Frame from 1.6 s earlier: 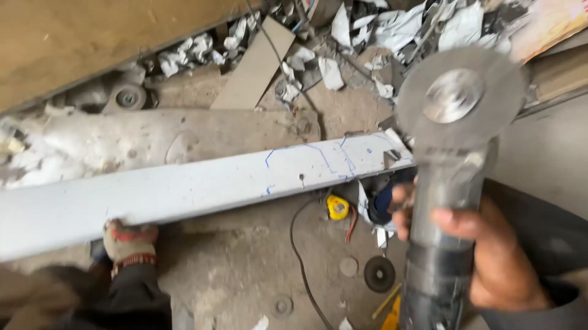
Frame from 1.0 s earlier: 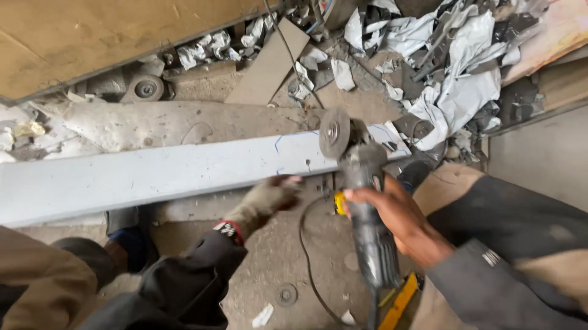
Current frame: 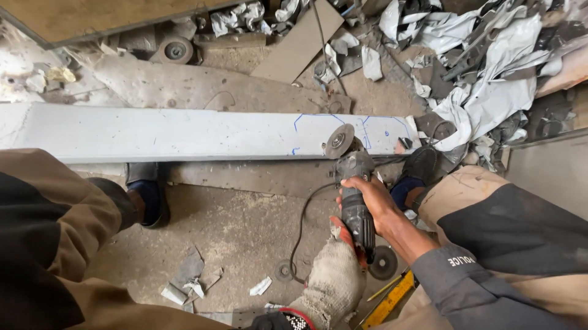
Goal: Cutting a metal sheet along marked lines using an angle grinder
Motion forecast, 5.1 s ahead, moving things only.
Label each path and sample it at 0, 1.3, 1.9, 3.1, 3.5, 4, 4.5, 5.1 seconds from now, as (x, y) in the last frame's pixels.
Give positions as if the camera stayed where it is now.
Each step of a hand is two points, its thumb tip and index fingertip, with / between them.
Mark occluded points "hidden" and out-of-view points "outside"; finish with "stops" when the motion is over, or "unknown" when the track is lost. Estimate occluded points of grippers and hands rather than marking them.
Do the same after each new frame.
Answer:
corded angle grinder: (355, 194) (336, 197) (335, 195) (337, 193) (337, 194) (339, 195) (335, 196) (330, 190)
long white metal panel with blue markings: (184, 134) (205, 122) (205, 119) (200, 119) (205, 129) (193, 126) (187, 119) (195, 116)
left hand: (356, 263)/(333, 220) (247, 140)/(233, 154) (247, 139)/(241, 150) (245, 139)/(240, 147) (251, 143)/(240, 158) (251, 138)/(249, 150) (246, 138)/(242, 146) (243, 137)/(242, 145)
right hand: (347, 184)/(346, 185) (321, 192)/(340, 174) (317, 186)/(343, 169) (321, 186)/(341, 169) (321, 187)/(341, 171) (318, 189)/(351, 174) (320, 191)/(346, 172) (307, 185)/(329, 172)

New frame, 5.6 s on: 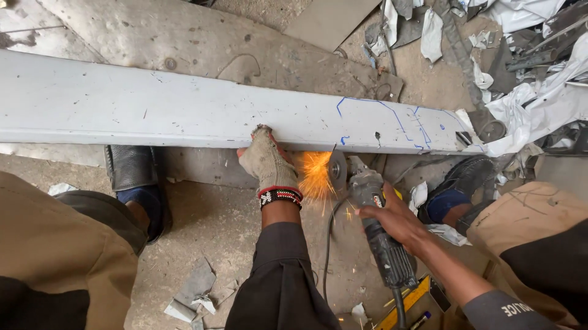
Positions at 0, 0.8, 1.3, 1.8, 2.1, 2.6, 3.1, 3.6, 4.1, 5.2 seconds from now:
corded angle grinder: (376, 218) (375, 215) (374, 213) (386, 210) (398, 215) (397, 216) (396, 214) stops
left hand: (260, 129)/(258, 136) (267, 120)/(246, 138) (268, 123)/(250, 140) (271, 139)/(249, 143) (256, 142)/(251, 141) (257, 152)/(250, 151) (276, 159)/(260, 159) (275, 160)/(262, 161) (265, 165)/(264, 161) (270, 156)/(263, 159)
right hand: (359, 213)/(378, 184) (358, 209)/(376, 182) (360, 208)/(374, 184) (369, 204)/(388, 179) (382, 210)/(391, 187) (385, 211)/(390, 181) (380, 207)/(392, 172) stops

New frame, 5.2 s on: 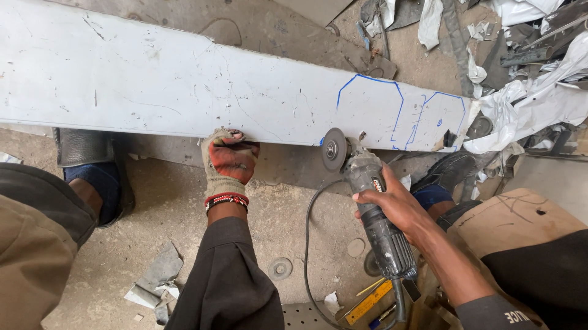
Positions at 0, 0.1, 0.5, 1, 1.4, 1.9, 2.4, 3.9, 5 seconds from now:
corded angle grinder: (372, 204) (373, 204) (372, 202) (371, 202) (373, 200) (372, 202) (371, 202) (373, 199) (368, 190)
long white metal panel with blue markings: (184, 85) (185, 86) (184, 86) (186, 85) (189, 86) (184, 85) (186, 86) (196, 86) (183, 85)
left hand: (249, 134)/(242, 137) (248, 135)/(242, 137) (237, 146)/(239, 140) (247, 137)/(242, 138) (245, 137)/(244, 138) (247, 137)/(241, 138) (253, 141)/(244, 137) (251, 137)/(247, 134) (247, 145)/(246, 136)
right hand: (357, 198)/(376, 164) (357, 197)/(375, 164) (355, 196)/(374, 164) (354, 195)/(375, 164) (356, 191)/(374, 161) (355, 196)/(374, 164) (355, 196)/(375, 161) (355, 193)/(380, 162) (352, 183)/(370, 152)

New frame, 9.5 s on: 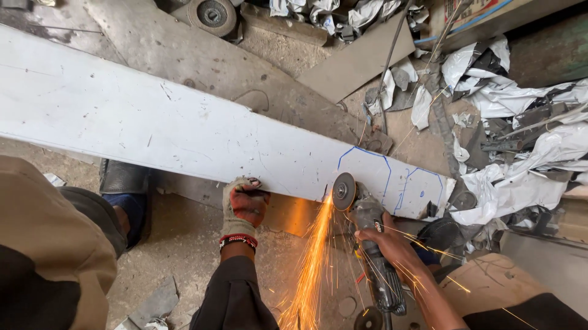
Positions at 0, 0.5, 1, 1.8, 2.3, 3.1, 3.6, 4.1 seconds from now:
corded angle grinder: (371, 240) (371, 233) (372, 220) (371, 205) (369, 228) stops
left hand: (252, 189)/(250, 186) (254, 192)/(253, 187) (250, 192)/(248, 187) (265, 191)/(257, 181) (255, 185)/(252, 184) (250, 184)/(244, 189) (261, 193)/(255, 188) (253, 186)/(251, 187)
right hand: (360, 233)/(372, 213) (361, 226)/(377, 207) (361, 216)/(382, 194) (352, 194)/(382, 180) (360, 222)/(381, 202) (358, 223)/(377, 204) (356, 225)/(382, 205) (357, 224)/(376, 206)

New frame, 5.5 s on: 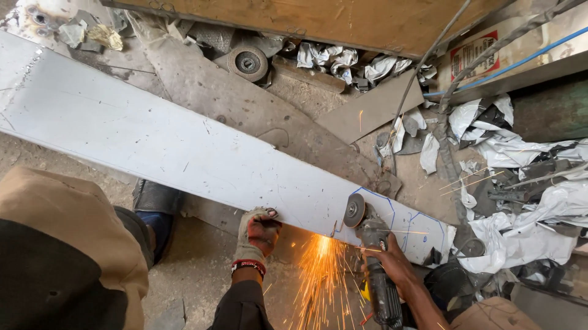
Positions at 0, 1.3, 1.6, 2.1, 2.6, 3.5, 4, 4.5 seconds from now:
corded angle grinder: (377, 259) (384, 257) (383, 260) (378, 256) (374, 256) (370, 249) (369, 244) (371, 241)
left hand: (266, 219)/(260, 218) (267, 221)/(266, 208) (265, 217)/(257, 196) (263, 202)/(258, 205) (266, 210)/(260, 210) (258, 211)/(253, 210) (262, 216)/(258, 207) (262, 222)/(261, 217)
right hand: (368, 251)/(377, 230) (376, 248)/(385, 232) (374, 252)/(387, 231) (366, 249)/(385, 229) (362, 248)/(379, 228) (359, 240)/(380, 224) (359, 235)/(381, 219) (362, 232)/(375, 217)

